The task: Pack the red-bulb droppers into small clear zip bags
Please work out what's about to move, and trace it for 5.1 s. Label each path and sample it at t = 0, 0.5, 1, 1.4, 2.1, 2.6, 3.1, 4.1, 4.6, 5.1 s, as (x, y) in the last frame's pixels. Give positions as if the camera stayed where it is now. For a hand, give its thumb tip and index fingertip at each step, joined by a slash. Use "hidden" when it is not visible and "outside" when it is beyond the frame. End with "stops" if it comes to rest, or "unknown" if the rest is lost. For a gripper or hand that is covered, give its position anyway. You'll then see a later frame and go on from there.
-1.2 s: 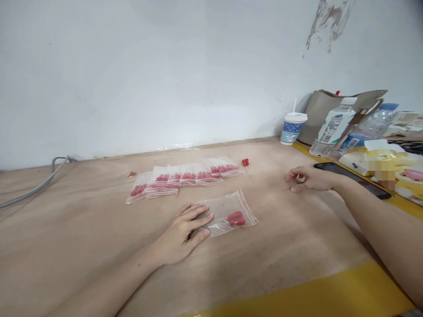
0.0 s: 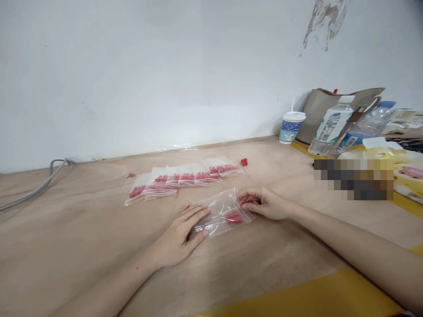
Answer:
red-bulb dropper: (241, 203) (231, 207) (223, 213) stops
red-bulb dropper: (247, 166) (247, 166) (247, 166) (247, 165) (252, 176) (238, 195) (233, 202) (221, 209) stops
red-bulb dropper: (245, 166) (245, 166) (245, 166) (245, 166) (245, 166) (245, 166) (245, 166) (259, 166) (249, 185) (249, 185)
right hand: (243, 206)/(237, 203) (236, 205)/(237, 204) (244, 187)/(244, 189) (246, 165)/(251, 163) (250, 175)/(257, 160) (243, 196)/(244, 192) (238, 202)/(234, 201) (254, 167)/(257, 159) (251, 177)/(258, 174) (249, 181)/(257, 179)

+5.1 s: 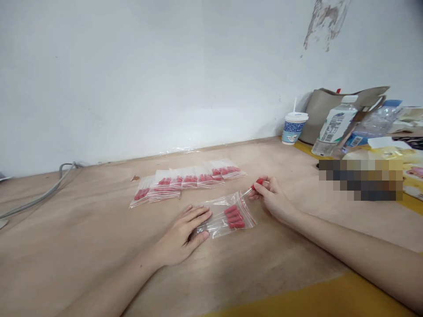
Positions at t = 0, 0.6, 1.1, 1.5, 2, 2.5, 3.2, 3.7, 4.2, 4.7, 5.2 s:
clear zip bag with red-bulb droppers: hidden (224, 217) (223, 217) (223, 216) (224, 215) (226, 218) (220, 209) (214, 202) (217, 200) (219, 197) (219, 194)
red-bulb dropper: (252, 188) (234, 203) (230, 203) (230, 202) (224, 204) hidden hidden hidden hidden hidden hidden
right hand: (252, 183)/(259, 181) (238, 201)/(241, 200) (232, 201)/(237, 201) (233, 200)/(232, 201) (239, 199)/(233, 189) (245, 205)/(240, 206) (242, 222)/(235, 223) (230, 207)/(228, 205) (235, 208)/(234, 211) (233, 208)/(231, 208) (230, 206)/(231, 208)

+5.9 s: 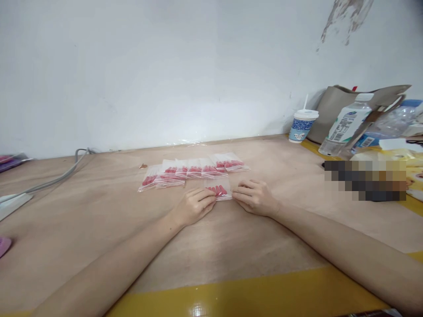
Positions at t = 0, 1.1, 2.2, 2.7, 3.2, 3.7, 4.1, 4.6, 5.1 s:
clear zip bag with red-bulb droppers: (218, 188) (212, 188) (214, 192) (262, 174) (249, 162) (253, 162) stops
clear zip bag with red-bulb droppers: (229, 162) (229, 162) (229, 162) (231, 164) (208, 171) (211, 173) (217, 178) (218, 175) (218, 174)
pile of filled zip bags: (175, 173) (175, 173) (175, 173) (173, 173) (151, 174) (147, 174) stops
left hand: (214, 201)/(216, 200) (208, 202)/(209, 203) (212, 204)/(214, 188) (229, 172)/(227, 162) (198, 183)/(199, 171) (200, 187)/(205, 179) (206, 189)/(208, 189) (225, 186)/(227, 185) (230, 184)/(227, 188)
right hand: (236, 195)/(234, 198) (212, 199)/(217, 202) (225, 202)/(214, 197) (273, 184)/(274, 187) (247, 175)/(244, 171) (224, 177)/(226, 181) (233, 185)/(232, 187) stops

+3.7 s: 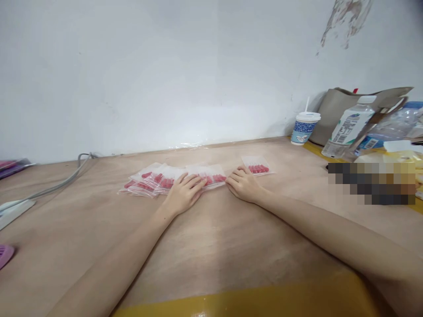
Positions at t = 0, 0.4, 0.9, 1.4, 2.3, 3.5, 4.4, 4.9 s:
clear zip bag with red-bulb droppers: (215, 177) (221, 181) (223, 179) (223, 177) (224, 181) (262, 165) (278, 168) (278, 168)
clear zip bag with red-bulb droppers: (196, 173) (199, 174) (199, 174) (199, 174) (199, 174) (211, 176) (221, 177) (221, 175)
left hand: (204, 191)/(209, 183) (211, 192)/(212, 192) (230, 190)/(231, 189) (234, 188)/(232, 191) (212, 190)/(211, 194) (213, 188)/(216, 180) (221, 193)/(222, 184) (231, 186)/(232, 186)
right hand: (228, 181)/(230, 184) (238, 188)/(236, 191) (238, 187)/(239, 189) (238, 187)/(238, 189) (241, 187)/(240, 190) (274, 171)/(273, 167) (237, 184)/(237, 187) (235, 184)/(237, 187)

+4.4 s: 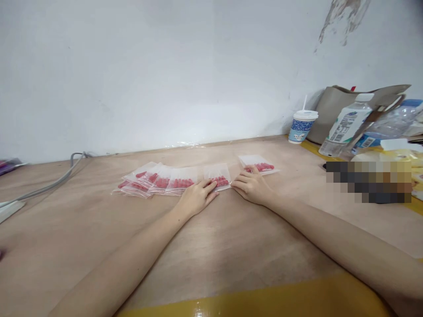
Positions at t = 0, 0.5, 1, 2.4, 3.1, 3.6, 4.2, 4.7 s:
clear zip bag with red-bulb droppers: (217, 177) (217, 175) (216, 176) (236, 165) (253, 165) (258, 168) stops
clear zip bag with red-bulb droppers: (183, 180) (183, 180) (183, 180) (184, 181) (214, 180) (212, 179) stops
left hand: (217, 193)/(218, 184) (227, 186)/(229, 186) (225, 186)/(225, 188) (202, 195)/(192, 181) (214, 194)/(215, 180) (207, 191)/(211, 187) (212, 193)/(212, 185) (222, 186)/(224, 187)
right hand: (233, 184)/(233, 187) (232, 184)/(234, 186) (233, 184)/(233, 187) (248, 168)/(242, 171) (240, 189)/(242, 180) (233, 186)/(227, 185) (227, 184)/(228, 186) (226, 183)/(229, 186)

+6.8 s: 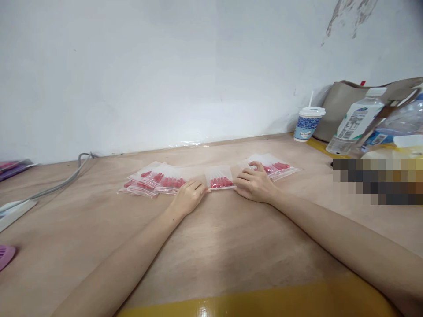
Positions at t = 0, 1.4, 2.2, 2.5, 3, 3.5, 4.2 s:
clear zip bag with red-bulb droppers: (220, 179) (267, 163) stops
clear zip bag with red-bulb droppers: (172, 180) (216, 182) (217, 180) (216, 178) (214, 178) (216, 181) (215, 182)
left hand: (211, 190)/(206, 192) (217, 196)/(216, 183) (220, 195)/(222, 187) (225, 190)/(227, 191) (223, 190)/(225, 191) (210, 193)/(207, 195) (203, 192)/(204, 187)
right hand: (236, 184)/(236, 185) (225, 202)/(223, 192) (232, 186)/(233, 190) (230, 186)/(231, 189) (228, 188)/(228, 190) (232, 186)/(233, 188) (230, 187)/(227, 189)

